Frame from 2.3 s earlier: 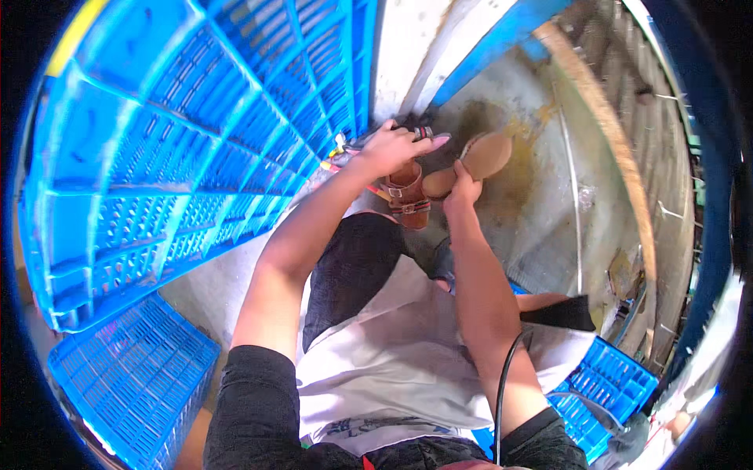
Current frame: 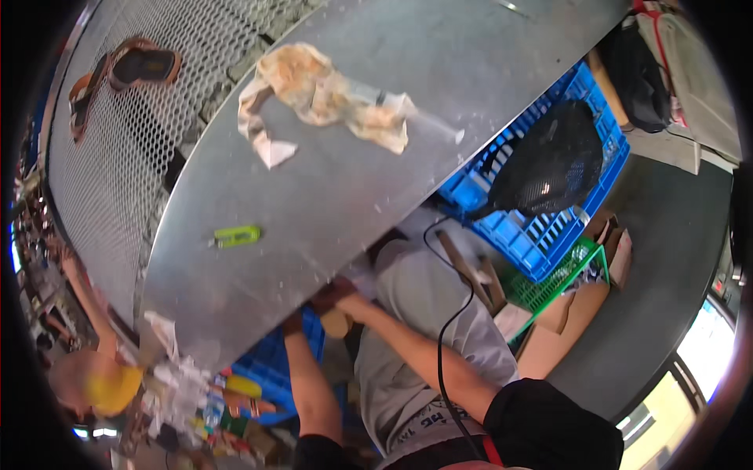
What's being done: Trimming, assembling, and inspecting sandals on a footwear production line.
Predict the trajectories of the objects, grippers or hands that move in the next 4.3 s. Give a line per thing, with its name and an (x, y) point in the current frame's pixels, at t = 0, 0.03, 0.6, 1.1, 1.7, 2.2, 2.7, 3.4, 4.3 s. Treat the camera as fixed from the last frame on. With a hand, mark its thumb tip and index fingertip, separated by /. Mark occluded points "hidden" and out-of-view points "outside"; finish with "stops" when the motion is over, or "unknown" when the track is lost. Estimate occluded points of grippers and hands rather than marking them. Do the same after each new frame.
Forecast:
tan rubber sole: (335, 320) (340, 317) (358, 312) (343, 259) (378, 359) (353, 402) (638, 339) (700, 287) (726, 214)
brown strappy sandal: hidden hidden (343, 270) (358, 256) (408, 317) (387, 378) (612, 319) (682, 275) hidden
black waist bag: (551, 162) (551, 162) (551, 162) (551, 162) (563, 158) (647, 363) (622, 380) (667, 296) (713, 227)
left hand: (282, 280)/(286, 271) (284, 283)/(288, 274) (333, 267)/(330, 253) (344, 248)/(338, 235) (386, 371)/(386, 329) (368, 436)/(360, 344) (639, 359)/(644, 300) (702, 295)/(700, 274) (728, 216)/(725, 207)
right hand: (314, 296)/(317, 284) (317, 303)/(318, 290) (349, 287)/(355, 269) (506, 328)/(506, 330) (568, 159)/(562, 167) (645, 362)/(637, 354) (624, 382)/(617, 385) (663, 302)/(659, 306) (712, 223)/(708, 229)

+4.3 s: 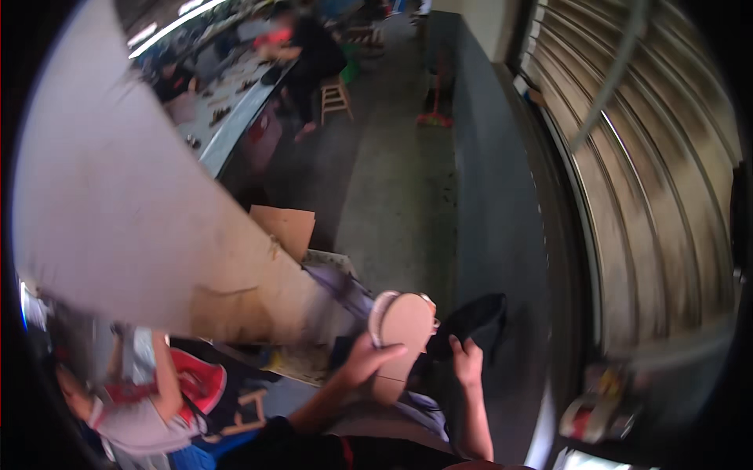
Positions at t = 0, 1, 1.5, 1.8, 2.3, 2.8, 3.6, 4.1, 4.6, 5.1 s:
tan rubber sole: (401, 343) (382, 100) (376, 52) (371, 33) (352, 28) (332, 27) (334, 23) (332, 21) (325, 15) (327, 9)
brown strappy sandal: hidden (393, 98) (385, 50) (377, 30) (354, 26) (333, 25) (334, 23) (332, 20) (324, 15) (323, 17)
black waist bag: (471, 329) (455, 82) (421, 33) (403, 18) (361, 13) (328, 27) stops
left hand: (402, 347)/(401, 327) (380, 93)/(377, 101) (375, 47)/(373, 54) (370, 29)/(368, 35) (352, 25)/(348, 30) (331, 24)/(330, 29) (332, 21)/(332, 27) (331, 18)/(330, 24) (323, 16)/(323, 19) (323, 18)/(323, 20)
right hand: (454, 336)/(461, 348) (454, 85)/(458, 92) (426, 34)/(430, 36) (407, 17)/(412, 19) (364, 13)/(367, 14) (334, 25)/(337, 26) (327, 32)/(330, 31) (331, 19)/(331, 22) (338, 12)/(328, 12) (340, 6)/(332, 8)

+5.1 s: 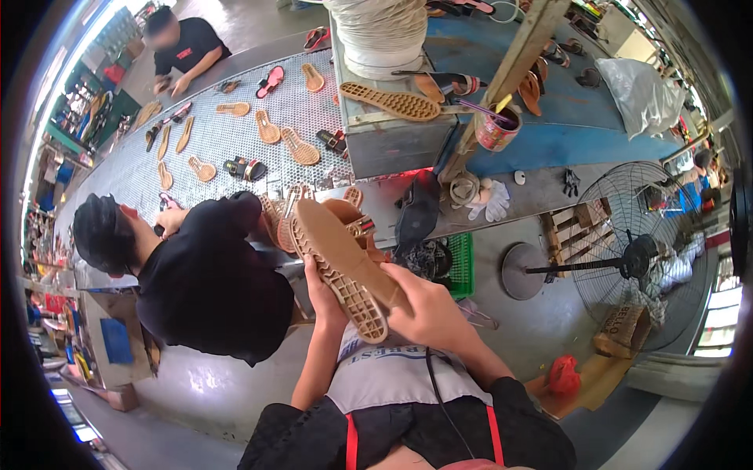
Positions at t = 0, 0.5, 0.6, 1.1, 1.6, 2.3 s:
tan rubber sole: (347, 253) (371, 326) (366, 328) (368, 335) (455, 290) (475, 340)
tan rubber sole: (341, 286) (359, 257) (356, 254) (360, 271) (333, 276) (354, 314)
brown strappy sandal: (358, 229) (389, 241) (390, 242) (379, 235) (356, 256) (378, 302)
left hand: (309, 258)/(334, 242) (333, 266)/(345, 250) (330, 269)/(345, 252) (329, 282)/(335, 251) (307, 266)/(332, 248) (334, 301)/(349, 299)
right hand: (398, 312)/(391, 266) (419, 344)/(403, 333) (412, 342)/(402, 331) (418, 320)/(418, 310) (480, 315)/(473, 303) (477, 349)/(478, 344)

